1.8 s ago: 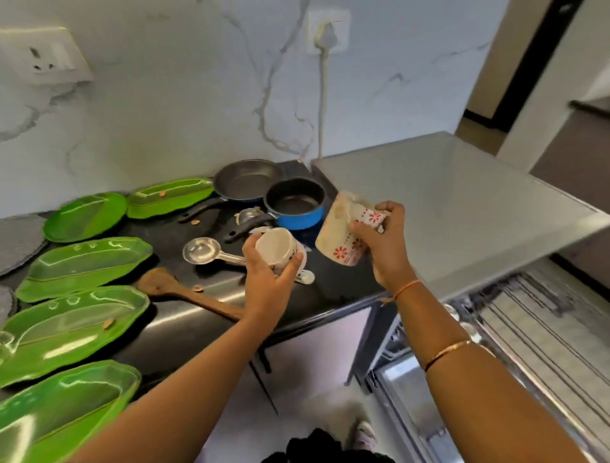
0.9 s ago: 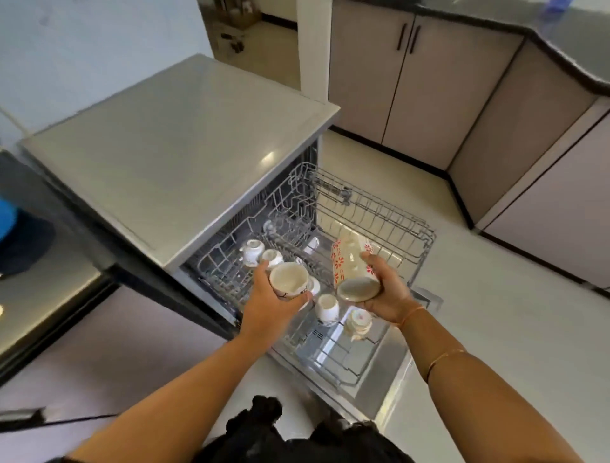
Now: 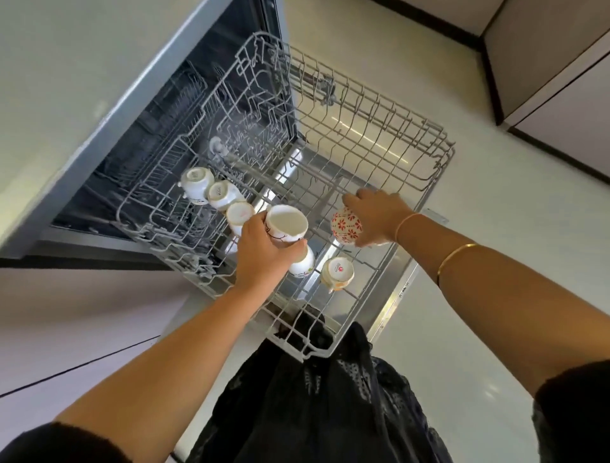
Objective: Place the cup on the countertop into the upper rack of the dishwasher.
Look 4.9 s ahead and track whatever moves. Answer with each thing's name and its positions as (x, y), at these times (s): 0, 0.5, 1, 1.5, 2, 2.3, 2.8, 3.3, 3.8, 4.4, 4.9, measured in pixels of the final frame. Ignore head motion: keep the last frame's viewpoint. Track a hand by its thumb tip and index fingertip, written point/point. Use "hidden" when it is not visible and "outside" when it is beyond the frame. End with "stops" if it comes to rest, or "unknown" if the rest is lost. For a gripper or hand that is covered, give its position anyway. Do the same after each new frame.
small white cup with branch pattern: (286, 225) (274, 218) (264, 210) (261, 203) (260, 178) (265, 179) (273, 187) (276, 192) (283, 198) (296, 202) (296, 202)
cream mug with red flowers: (349, 226) (319, 232) (320, 234) (319, 227) (320, 233) (328, 223) (330, 224) (325, 233) (323, 233) (322, 230) hidden
left hand: (307, 242)/(275, 217) (293, 231)/(265, 208) (282, 224)/(249, 203) (279, 216)/(250, 193) (280, 192)/(245, 159) (285, 192)/(248, 166) (288, 203)/(261, 172) (291, 207)/(267, 174) (291, 210)/(279, 175) (304, 215)/(302, 177) (291, 219)/(274, 178)
right hand: (355, 246)/(344, 199) (320, 240)/(310, 211) (317, 244)/(307, 207) (320, 246)/(305, 198) (318, 251)/(314, 207) (319, 242)/(326, 186) (321, 243)/(327, 186) (312, 250)/(327, 201) (304, 246)/(326, 205) (303, 232)/(322, 193) (294, 219)/(308, 187)

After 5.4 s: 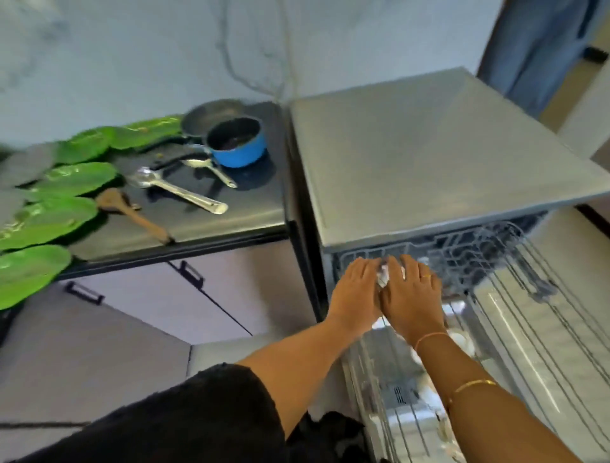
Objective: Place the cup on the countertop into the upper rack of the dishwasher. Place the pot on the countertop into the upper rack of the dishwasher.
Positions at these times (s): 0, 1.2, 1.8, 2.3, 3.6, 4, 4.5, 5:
blue frying pan: (212, 118) (212, 118) (212, 118) (215, 115) (335, 132) (472, 210) (533, 288) (493, 280)
blue saucepan: (235, 141) (235, 141) (240, 130) (245, 120) (413, 171) outside outside (597, 344)
left hand: (378, 287)/(379, 261) (127, 175)/(136, 168) (160, 154)/(151, 139) (175, 137)/(170, 138) (289, 179)/(274, 175) (427, 263)/(399, 273) (493, 316)/(462, 305) (459, 295)/(439, 294)
right hand: (384, 298)/(392, 270) (175, 150)/(176, 160) (188, 139)/(196, 147) (213, 138)/(211, 138) (357, 213)/(361, 223) (561, 312)/(583, 329) outside (577, 377)/(583, 391)

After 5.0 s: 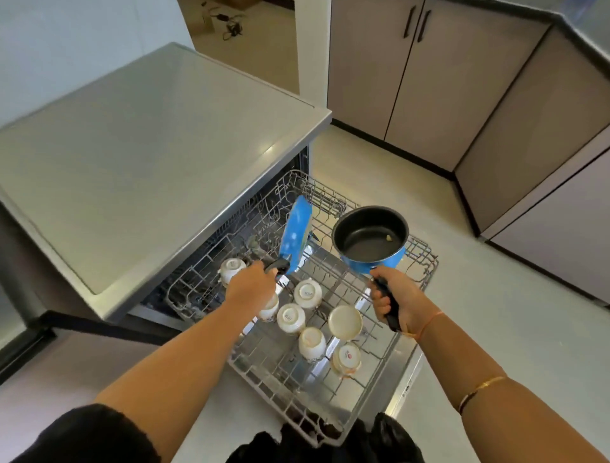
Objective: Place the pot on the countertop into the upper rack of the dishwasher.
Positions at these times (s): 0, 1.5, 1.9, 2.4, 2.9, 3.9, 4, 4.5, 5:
blue saucepan: (371, 239) (358, 250) (368, 244) (347, 259) (349, 261) (349, 267) stops
left hand: (273, 267)/(262, 275) (282, 273)/(277, 266) (291, 275)/(280, 270) (289, 278)/(279, 268) (288, 281)/(282, 274) (289, 284)/(285, 266) (290, 284)/(285, 266) (294, 282)/(291, 266) (301, 296)/(296, 279)
right hand: (369, 275)/(373, 285) (376, 277)/(367, 294) (385, 280)/(383, 277) (376, 298)/(380, 274) (362, 308)/(365, 311) (372, 320)/(372, 304) (372, 320)/(370, 306) (372, 322)/(371, 307) (371, 327)/(371, 302)

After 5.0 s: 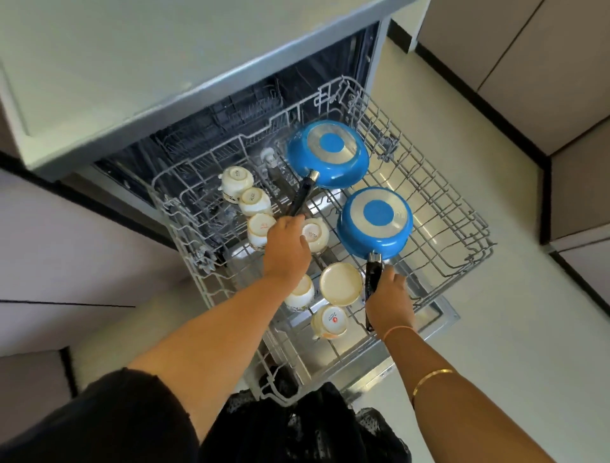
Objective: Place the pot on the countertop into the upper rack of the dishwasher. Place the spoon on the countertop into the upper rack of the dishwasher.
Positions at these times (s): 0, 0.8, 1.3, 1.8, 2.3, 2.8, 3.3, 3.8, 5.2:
long steel ladle: hidden outside outside outside outside outside outside outside (329, 342)
short steel ladle: hidden outside outside outside outside outside outside outside (540, 281)
left hand: (300, 233)/(301, 211) (204, 282)/(203, 247) outside outside outside outside outside outside (345, 307)/(339, 265)
right hand: (373, 298)/(384, 270) (268, 263)/(248, 237) outside outside outside outside outside outside (584, 307)/outside

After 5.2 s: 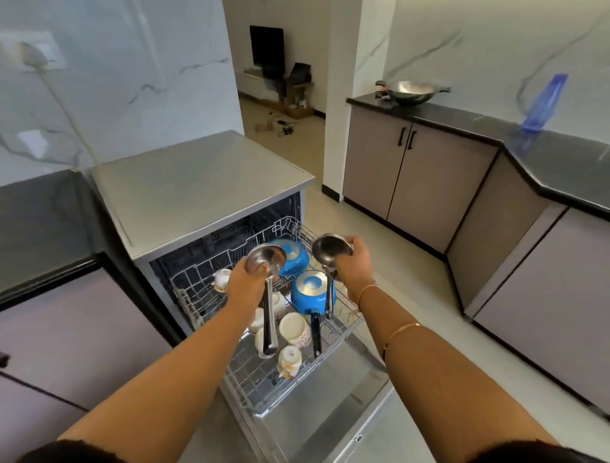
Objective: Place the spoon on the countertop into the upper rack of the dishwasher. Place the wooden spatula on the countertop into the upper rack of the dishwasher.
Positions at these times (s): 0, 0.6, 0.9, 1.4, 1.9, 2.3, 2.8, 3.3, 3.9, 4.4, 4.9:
long steel ladle: (268, 291) (309, 241) (332, 231) (338, 242) (336, 234) (334, 239) (333, 251) (328, 272) stops
short steel ladle: (331, 260) (359, 240) (367, 250) (360, 269) (345, 291) (348, 293) (348, 293) (347, 295) (348, 287) (346, 294) (346, 294)
left hand: (269, 268)/(268, 260) (307, 224)/(310, 221) (324, 217)/(325, 216) (335, 234)/(335, 229) (329, 225)/(331, 222) (331, 232)/(335, 225) (329, 244)/(336, 238) (321, 268)/(326, 268) (325, 272)/(324, 257) (261, 273)/(257, 266) (50, 301)/(51, 286)
right hand: (337, 261)/(336, 243) (373, 241)/(367, 233) (374, 247)/(376, 244) (373, 271)/(366, 266) (353, 293)/(350, 289) (347, 299)/(351, 297) (349, 300)/(350, 298) (350, 300)/(348, 299) (344, 294)/(350, 296) (282, 262)/(284, 256) (91, 277)/(91, 267)

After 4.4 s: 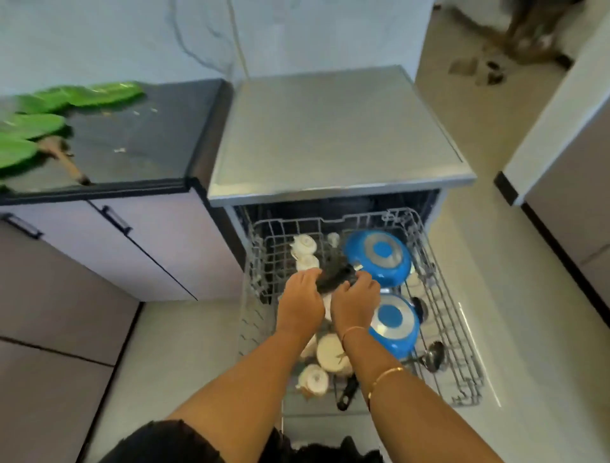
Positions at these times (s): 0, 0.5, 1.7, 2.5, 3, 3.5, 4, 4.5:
wooden spatula: (63, 158) (63, 158) (57, 155) (102, 160) (195, 212) (337, 272) (401, 262) (431, 261)
left hand: (311, 286)/(316, 271) (108, 218)/(117, 203) (42, 158)/(42, 157) (106, 170)/(105, 165) (192, 231)/(199, 224) (303, 282)/(304, 278) (335, 281)/(338, 252) (341, 279)/(344, 262)
right hand: (349, 284)/(358, 274) (147, 209)/(153, 198) (60, 169)/(70, 165) (106, 165)/(121, 171) (208, 175)/(221, 182) (363, 237)/(372, 260) (443, 264)/(439, 261) (457, 260)/(455, 258)

